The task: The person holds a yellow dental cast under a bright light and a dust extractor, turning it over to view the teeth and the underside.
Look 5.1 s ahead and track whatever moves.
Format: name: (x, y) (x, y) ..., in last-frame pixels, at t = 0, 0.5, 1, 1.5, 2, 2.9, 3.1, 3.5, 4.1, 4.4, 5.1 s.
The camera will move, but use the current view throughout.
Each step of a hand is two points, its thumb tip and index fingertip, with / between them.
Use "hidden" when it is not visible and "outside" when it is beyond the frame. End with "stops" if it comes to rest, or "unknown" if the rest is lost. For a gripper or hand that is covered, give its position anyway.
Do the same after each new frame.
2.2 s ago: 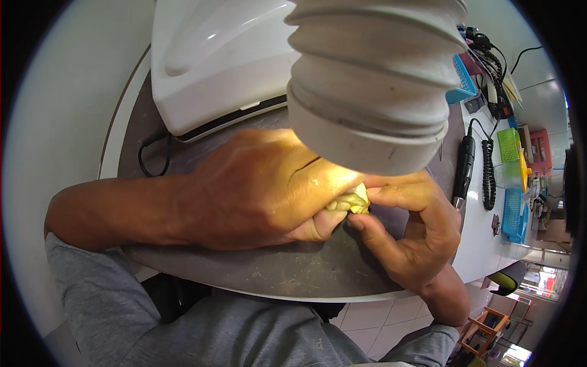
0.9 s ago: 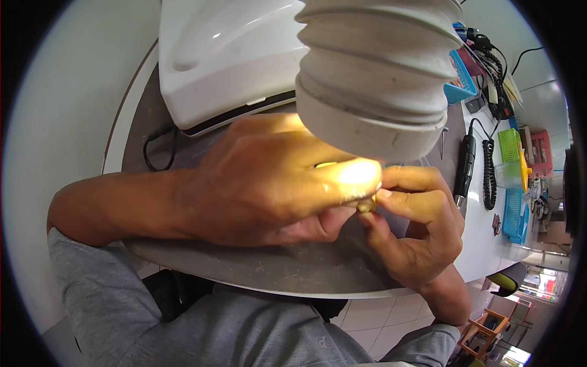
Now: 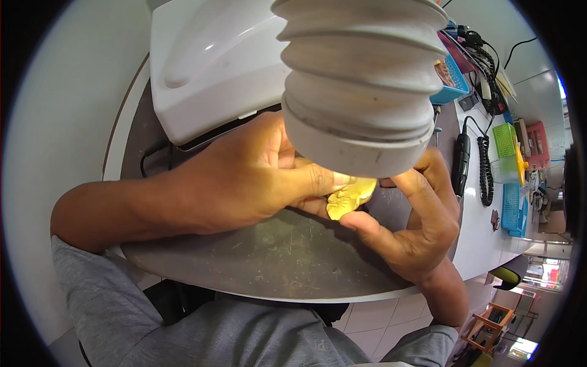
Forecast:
yellow dental cast: (351, 195) (361, 208) (359, 195) (358, 198) (353, 207) hidden hidden hidden hidden hidden hidden
left hand: (345, 174)/(354, 157) (348, 187)/(372, 184) (360, 175)/(368, 189) (343, 164)/(367, 200) (350, 175)/(361, 200) (358, 207)/(364, 168) (344, 207)/(347, 156) (343, 201)/(341, 140) (337, 192)/(340, 155) (328, 190)/(331, 152) (324, 182)/(324, 170)
right hand: (339, 224)/(376, 160) (327, 262)/(376, 161) (327, 263)/(377, 168) (334, 262)/(377, 163) (370, 234)/(383, 168) (357, 197)/(374, 164) (358, 199)/(376, 164) (379, 180)/(376, 168) stops

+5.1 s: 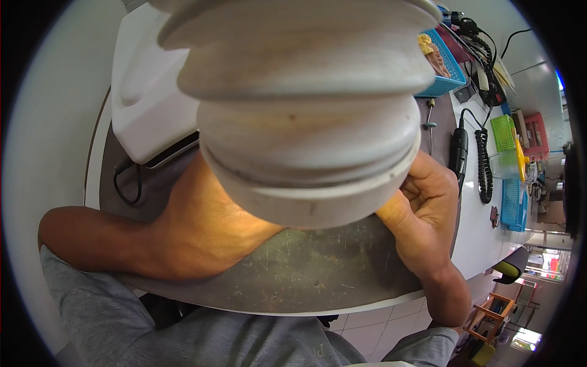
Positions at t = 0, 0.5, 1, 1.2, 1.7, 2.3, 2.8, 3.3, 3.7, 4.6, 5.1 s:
left hand: (301, 192)/(303, 176) (298, 187)/(293, 152) (314, 210)/(292, 148) (305, 200)/(305, 155) (307, 209)/(308, 156) (317, 229)/(328, 176) (309, 234)/(336, 168) (289, 217)/(305, 166) (312, 225)/(298, 160) (300, 203)/(314, 157) (302, 212)/(313, 159)
right hand: (365, 192)/(356, 159) (371, 193)/(356, 163) (372, 184)/(356, 176) (365, 187)/(360, 176) (358, 195)/(356, 160) (386, 165)/(366, 140) (386, 167)/(362, 141) (381, 172)/(368, 142) (376, 180)/(366, 137) (360, 203)/(357, 152) (357, 201)/(358, 156)

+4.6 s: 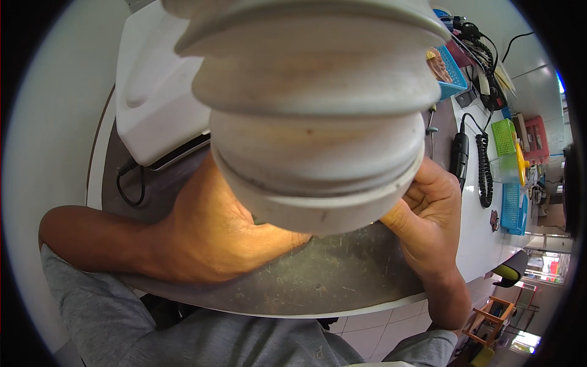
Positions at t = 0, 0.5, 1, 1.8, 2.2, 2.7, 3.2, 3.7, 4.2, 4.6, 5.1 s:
left hand: (303, 207)/(317, 161) (305, 216)/(316, 163) (306, 216)/(323, 162) (309, 220)/(331, 165) (312, 216)/(329, 165) unknown
right hand: (362, 208)/(359, 157) (359, 206)/(360, 161) (367, 193)/(358, 178) (357, 200)/(353, 186) (357, 200)/(352, 181) (357, 201)/(353, 184) (350, 214)/(359, 173) (350, 213)/(365, 169) (353, 210)/(359, 172) (356, 211)/(359, 176) (359, 213)/(357, 179)

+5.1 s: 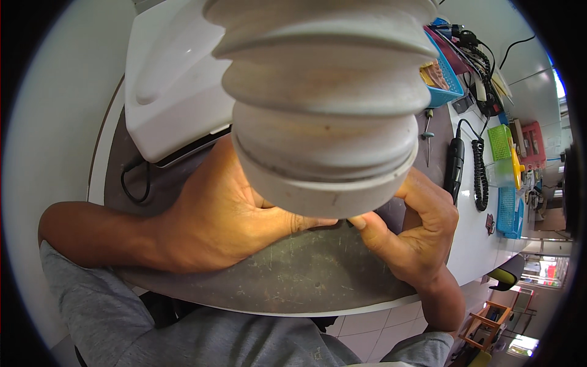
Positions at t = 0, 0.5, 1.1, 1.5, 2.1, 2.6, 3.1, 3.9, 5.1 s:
yellow dental cast: hidden hidden hidden (359, 212) (317, 213) (329, 216) (328, 213) (327, 209) (339, 198)
left hand: (341, 222)/(340, 172) (333, 223)/(333, 167) (327, 216)/(333, 162) (341, 201)/(336, 144) (332, 198)/(333, 172) (330, 214)/(330, 159) (331, 232)/(346, 172) (334, 229)/(348, 175) (324, 207)/(355, 167)
right hand: (358, 213)/(357, 181) (356, 214)/(356, 180) (354, 215)/(359, 181) (354, 214)/(358, 186) (354, 214)/(373, 172) (354, 203)/(362, 173) (351, 205)/(359, 179) (350, 203)/(365, 174) (348, 204)/(378, 184)

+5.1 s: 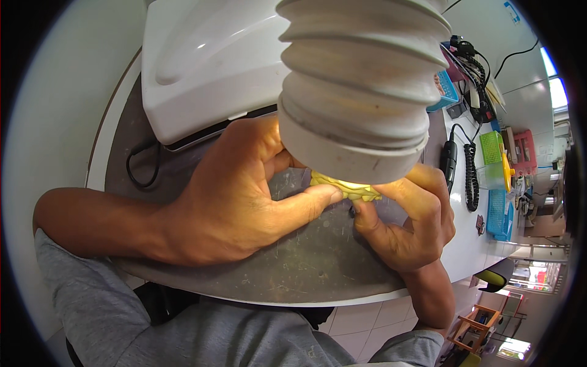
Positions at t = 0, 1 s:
left hand: (332, 195)/(361, 158) (334, 210)/(359, 157)

